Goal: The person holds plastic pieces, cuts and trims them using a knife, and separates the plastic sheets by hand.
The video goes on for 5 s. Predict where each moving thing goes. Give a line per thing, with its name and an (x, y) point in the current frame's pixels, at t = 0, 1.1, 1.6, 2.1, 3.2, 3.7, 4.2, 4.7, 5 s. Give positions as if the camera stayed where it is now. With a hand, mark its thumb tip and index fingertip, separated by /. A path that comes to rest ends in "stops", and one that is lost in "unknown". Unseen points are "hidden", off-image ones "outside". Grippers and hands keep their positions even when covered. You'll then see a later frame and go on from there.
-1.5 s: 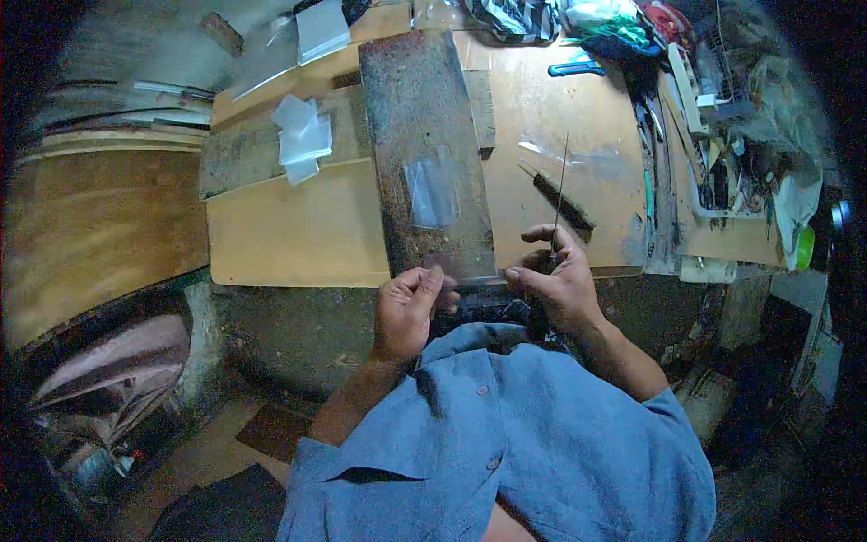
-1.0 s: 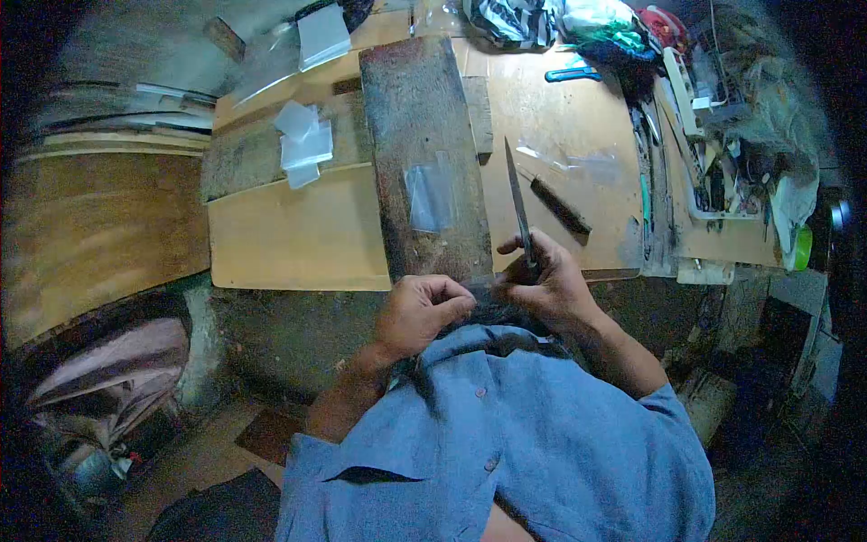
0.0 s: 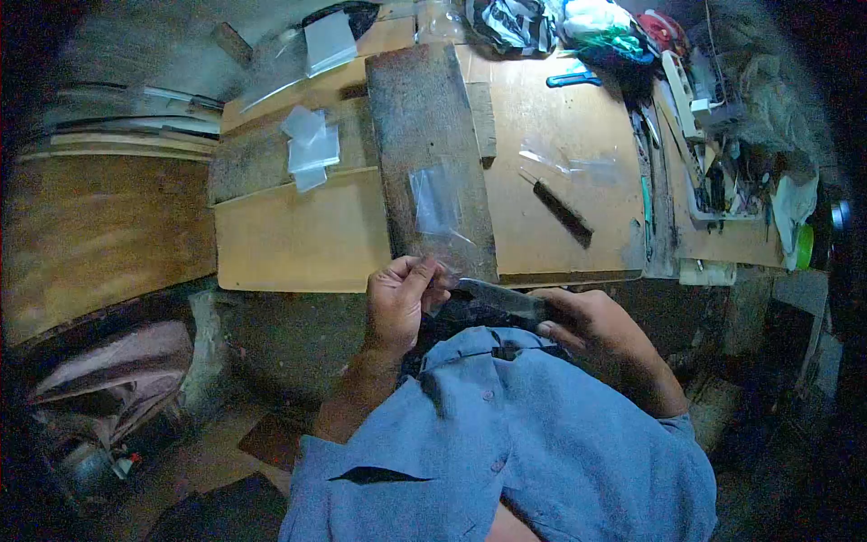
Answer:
long kitchen knife: (515, 302) (497, 286) (517, 236) (510, 235) (513, 232) (521, 288) (534, 272) (569, 287) (591, 285)
clear plastic piece: (450, 257) (483, 294) (481, 274) (472, 267) (487, 278) (430, 256) (464, 257) (501, 244) (538, 246)
left hand: (427, 256)/(438, 270) (478, 314)/(478, 321) (481, 296)/(484, 292) (458, 271)/(458, 270) (478, 300)/(479, 305) (419, 262)/(426, 268) (456, 268)/(460, 275) (497, 254)/(496, 262) (536, 257)/(534, 265)
right hand: (547, 330)/(537, 300) (535, 310)/(527, 287) (499, 297)/(504, 267) (489, 304)/(496, 250) (506, 288)/(505, 243) (548, 314)/(539, 281) (561, 301)/(554, 273) (600, 318)/(591, 287) (617, 312)/(609, 283)

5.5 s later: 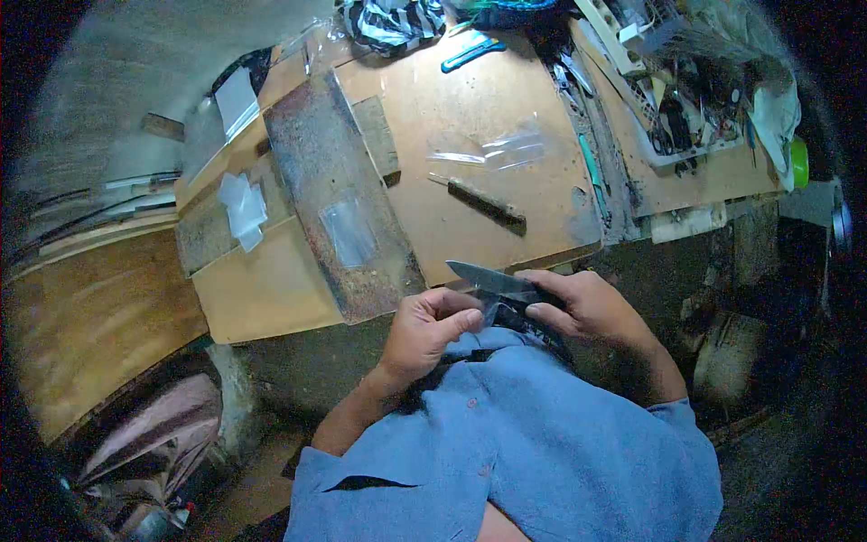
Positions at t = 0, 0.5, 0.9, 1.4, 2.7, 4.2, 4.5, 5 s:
long kitchen knife: (504, 285) (464, 302) (444, 232) (347, 217) (407, 60) (402, 204) (399, 316) (442, 245)
clear plastic piece: (488, 306) (469, 320) (412, 317) (358, 296) hidden (397, 217) (374, 292) (394, 311)
left hand: (475, 312)/(477, 311) (470, 328)/(473, 330) (414, 330)/(418, 333) (370, 321)/(373, 309) (349, 321)/(349, 308) (360, 286)/(374, 263) (362, 306)/(388, 277) (358, 303)/(379, 292)
right hand: (536, 312)/(525, 277) (506, 322)/(489, 290) (461, 283)/(456, 253) (355, 276)/(352, 245) (404, 86)/(429, 77) (423, 227)/(428, 217) (442, 306)/(427, 285) (421, 309)/(421, 280)

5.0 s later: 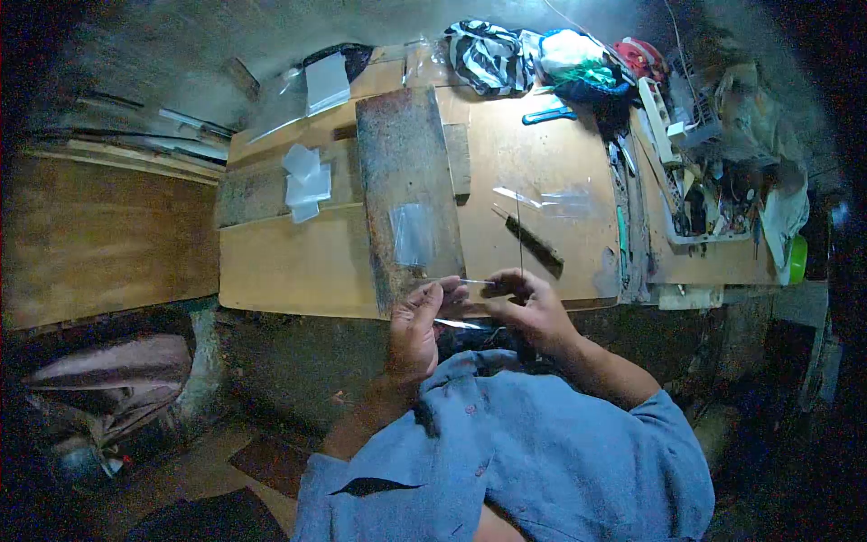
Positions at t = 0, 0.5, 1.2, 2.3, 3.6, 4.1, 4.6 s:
long kitchen knife: (522, 255) (545, 255) (548, 259) (539, 126) (442, 91) (444, 88) (510, 171)
clear plastic piece: (465, 301) (473, 303) (489, 290) hidden hidden hidden hidden
left hand: (435, 286)/(454, 282) (444, 299)/(445, 288) (470, 296)/(471, 303) (452, 280)/(452, 281) (419, 287)/(417, 285) (407, 299)/(386, 289) (443, 269)/(441, 263)
right hand: (490, 304)/(494, 281) (502, 296)/(505, 287) (519, 291)/(521, 291) (544, 142)/(545, 134) (461, 114)/(463, 94) (470, 103)/(465, 93) (519, 198)/(511, 190)

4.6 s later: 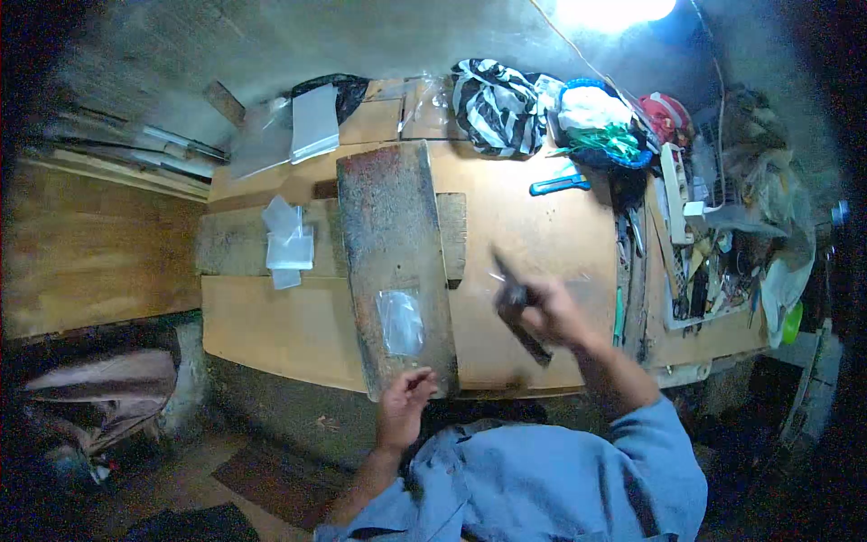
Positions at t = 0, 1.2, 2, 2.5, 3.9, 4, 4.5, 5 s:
long kitchen knife: (509, 280) (519, 405) (555, 411) (553, 410) (571, 387) (574, 385) (584, 375) (592, 367)
clear plastic piece: hidden (479, 408) (481, 407) (476, 412) (491, 409) (493, 409) (507, 407) (510, 400)
left hand: (427, 381)/(425, 368) (467, 444)/(478, 442) (460, 440)/(457, 439) (454, 433)/(452, 432) (471, 416)/(469, 415) (475, 413)/(474, 413) (502, 403)/(500, 409) (505, 398)/(502, 403)
right hand: (515, 313)/(508, 305) (481, 438)/(481, 425) (510, 436)/(511, 432) (507, 434)/(508, 430) (535, 413)/(533, 413) (539, 412)/(536, 412) (553, 404)/(551, 405) (562, 395)/(558, 398)

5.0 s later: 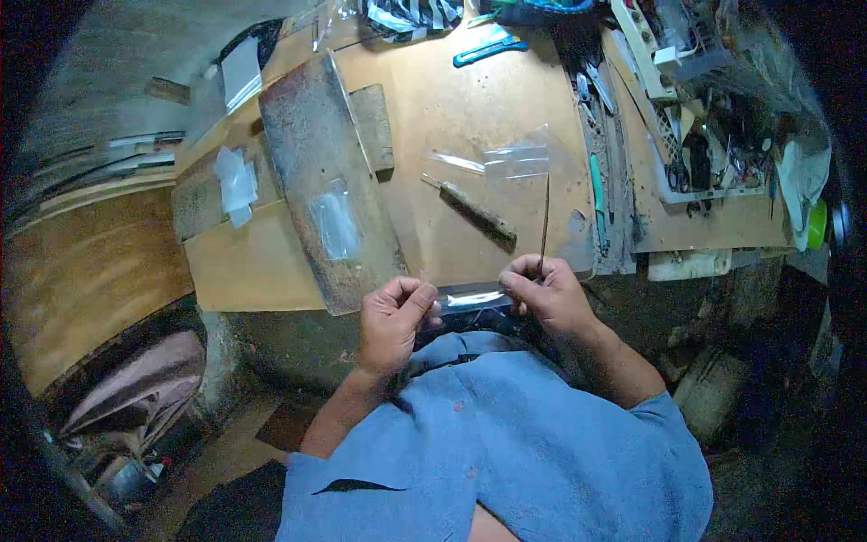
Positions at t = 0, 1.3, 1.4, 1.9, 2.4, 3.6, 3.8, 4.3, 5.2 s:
long kitchen knife: (545, 241) (435, 31) (390, 30) (295, 36) (305, 33) (370, 23) (367, 20) (399, 38) (399, 38)
dark worn wooden plank: (328, 179) (328, 179) (328, 179) (328, 179) (328, 179) (323, 185) (314, 192) (318, 192) (334, 179)
clear plastic piece: (470, 297) (465, 99) stops
clear plastic sheet: hidden hidden hidden hidden hidden hidden hidden (325, 43) (327, 79)
left hand: (429, 287)/(431, 294) (312, 297)/(307, 290) (312, 302)/(306, 294) (293, 317)/(287, 309) (292, 318)/(285, 308) (310, 278)/(303, 279) (305, 287)/(297, 291) (307, 286)/(299, 289) (305, 272)/(295, 273)
right hand: (505, 279)/(505, 285) (417, 53)/(425, 46) (375, 49)/(390, 43) (310, 45)/(310, 31) (321, 40)/(311, 31) (385, 26)/(389, 20) (376, 23)/(378, 17) (336, 60)/(320, 49) (358, 60)/(352, 55)

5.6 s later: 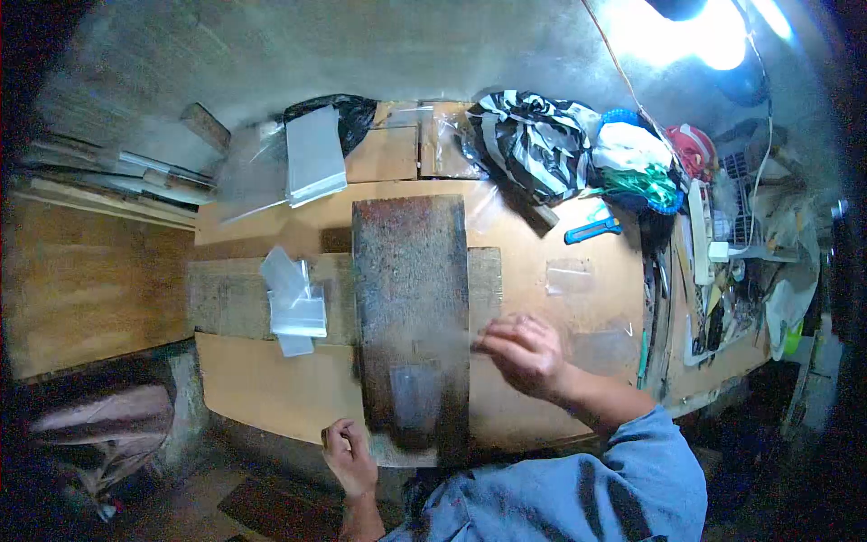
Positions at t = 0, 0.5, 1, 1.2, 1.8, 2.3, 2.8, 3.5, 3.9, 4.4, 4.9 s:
clear plastic sheet: (444, 346) (423, 422) (415, 457) (413, 464) (447, 475) (513, 476) (529, 477) (516, 487) (495, 491) (485, 489) (510, 470)
small shiny plastic piece: (485, 207) (485, 207) (478, 210) (480, 209) (543, 351) stops
left hand: (355, 427)/(347, 419) (418, 417)/(428, 421) (418, 449)/(423, 449) (418, 457)/(423, 457) (452, 467)/(456, 466) (515, 469)/(513, 465) (503, 489)/(504, 486) (490, 505)/(489, 499) (464, 508)/(457, 489) (431, 489)/(426, 467) (395, 435)/(356, 412)
right hand: (495, 351)/(482, 338) (489, 332)/(481, 321) (488, 216)/(481, 198) (489, 208)/(487, 203) (563, 384)/(564, 370) (531, 480)/(525, 464) (544, 487)/(542, 464) (539, 499)/(554, 456) (517, 512)/(538, 469) (516, 500)/(538, 460) (542, 482)/(568, 446)

